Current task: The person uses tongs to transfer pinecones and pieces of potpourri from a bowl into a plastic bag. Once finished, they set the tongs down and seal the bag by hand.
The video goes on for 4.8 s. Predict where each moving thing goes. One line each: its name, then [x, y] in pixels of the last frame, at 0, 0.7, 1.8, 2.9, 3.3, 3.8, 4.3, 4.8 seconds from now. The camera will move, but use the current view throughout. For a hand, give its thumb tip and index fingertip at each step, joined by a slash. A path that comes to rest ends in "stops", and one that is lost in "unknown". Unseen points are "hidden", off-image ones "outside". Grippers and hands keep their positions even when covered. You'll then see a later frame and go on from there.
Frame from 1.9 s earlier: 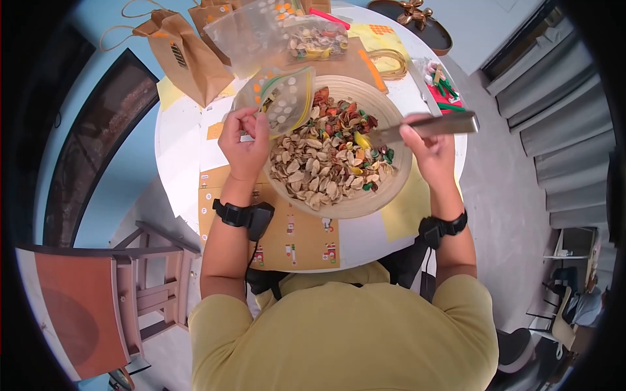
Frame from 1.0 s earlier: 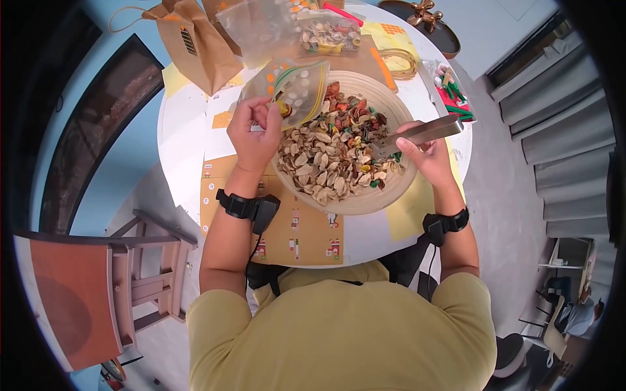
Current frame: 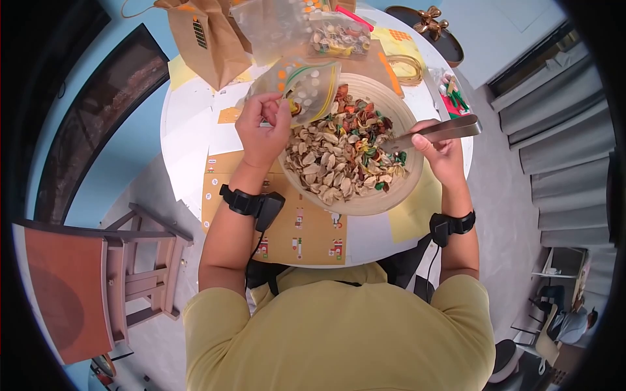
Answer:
metal tongs: [430, 134] [402, 77] [384, 65] [421, 114] [401, 77] [412, 134] [401, 179] [401, 175]
right hand: [411, 138]/[412, 133] [369, 86]/[373, 73] [366, 64]/[368, 63] [400, 113]/[404, 111] [371, 80]/[377, 70] [389, 143]/[394, 131] [374, 192]/[388, 184] [377, 186]/[397, 185]

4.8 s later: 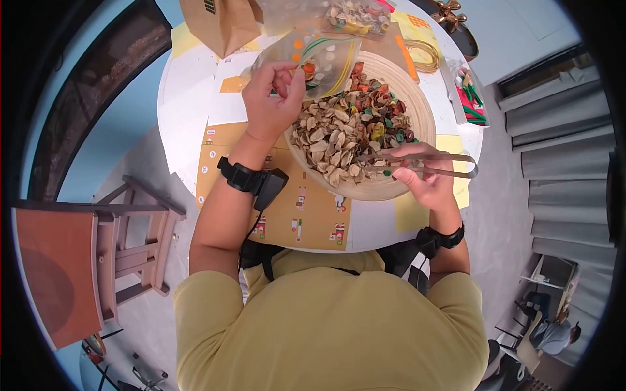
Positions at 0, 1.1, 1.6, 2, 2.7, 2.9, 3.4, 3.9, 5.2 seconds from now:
metal tongs: [417, 163] [420, 87] [428, 120] [412, 157] [400, 50] [422, 72] [403, 193] [424, 166] [391, 208]
right hand: [391, 172]/[411, 173] [400, 82]/[403, 73] [404, 125]/[409, 113] [384, 164]/[391, 157] [368, 49]/[374, 42] [392, 72]/[399, 59] [380, 195]/[376, 174] [390, 172]/[395, 147] [364, 206]/[369, 188]

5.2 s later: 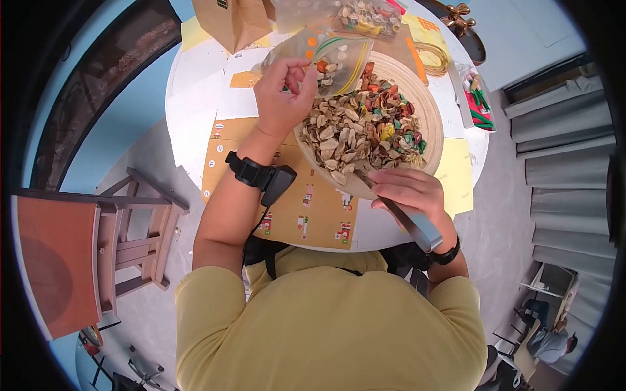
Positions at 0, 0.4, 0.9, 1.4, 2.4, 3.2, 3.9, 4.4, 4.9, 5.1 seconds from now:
metal tongs: [399, 208] [418, 160] [444, 113] [430, 113] [440, 112] [413, 35] [450, 92] [431, 97] [453, 106] [435, 102]
right hand: [373, 206]/[379, 188] [385, 161]/[394, 136] [420, 116]/[429, 93] [407, 115]/[416, 110] [409, 123]/[413, 116] [384, 32]/[383, 27] [432, 86]/[432, 94] [425, 89]/[420, 99] [453, 91]/[448, 105] [436, 89]/[430, 103]

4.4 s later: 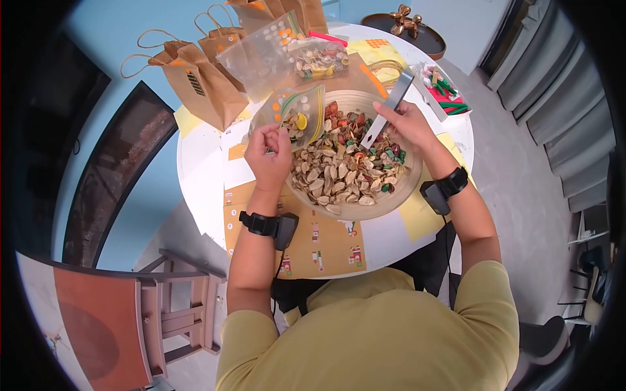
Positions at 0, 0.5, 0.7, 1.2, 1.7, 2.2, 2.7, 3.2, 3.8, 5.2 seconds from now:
metal tongs: [387, 109] [412, 108] [394, 112] [392, 107] [333, 73] [397, 96] [377, 102] [327, 82] [398, 104] [392, 96]
right hand: [377, 105]/[381, 115] [406, 95]/[410, 109] [389, 100]/[392, 115] [386, 96]/[388, 109] [324, 62]/[328, 74] [391, 83]/[394, 96] [369, 91]/[373, 105] [322, 70]/[325, 84] [393, 89]/[396, 102] [385, 80]/[387, 94]

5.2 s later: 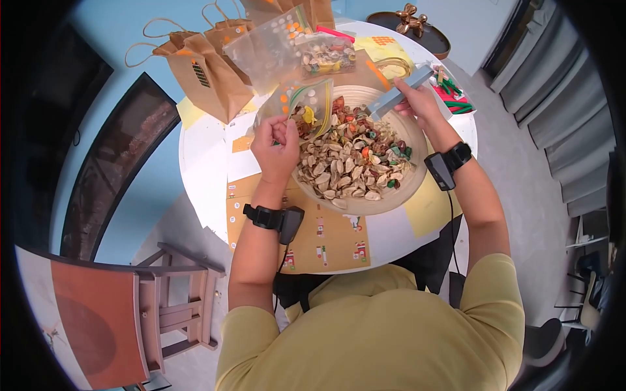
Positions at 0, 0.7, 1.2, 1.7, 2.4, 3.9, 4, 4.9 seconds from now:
metal tongs: [399, 93] [387, 95] [361, 76] [415, 113] [397, 104] [387, 104] [385, 94] [402, 107]
right hand: [393, 77]/[394, 90] [381, 83]/[381, 98] [356, 64]/[354, 78] [413, 100]/[414, 113] [391, 92]/[390, 107] [381, 92]/[383, 104] [378, 83]/[379, 96] [398, 96]/[400, 107]

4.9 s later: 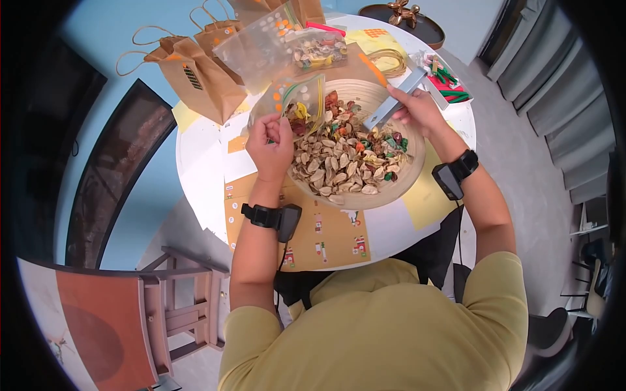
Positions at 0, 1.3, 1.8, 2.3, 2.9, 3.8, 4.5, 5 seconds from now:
metal tongs: [395, 99] [382, 74] [365, 92] [364, 73] [386, 93] [348, 71] [364, 84] [367, 90]
right hand: [390, 88]/[393, 99] [373, 61]/[377, 71] [358, 81]/[363, 91] [357, 61]/[359, 73] [379, 80]/[383, 91] [341, 58]/[344, 72] [361, 71]/[363, 81] [362, 77]/[366, 85]

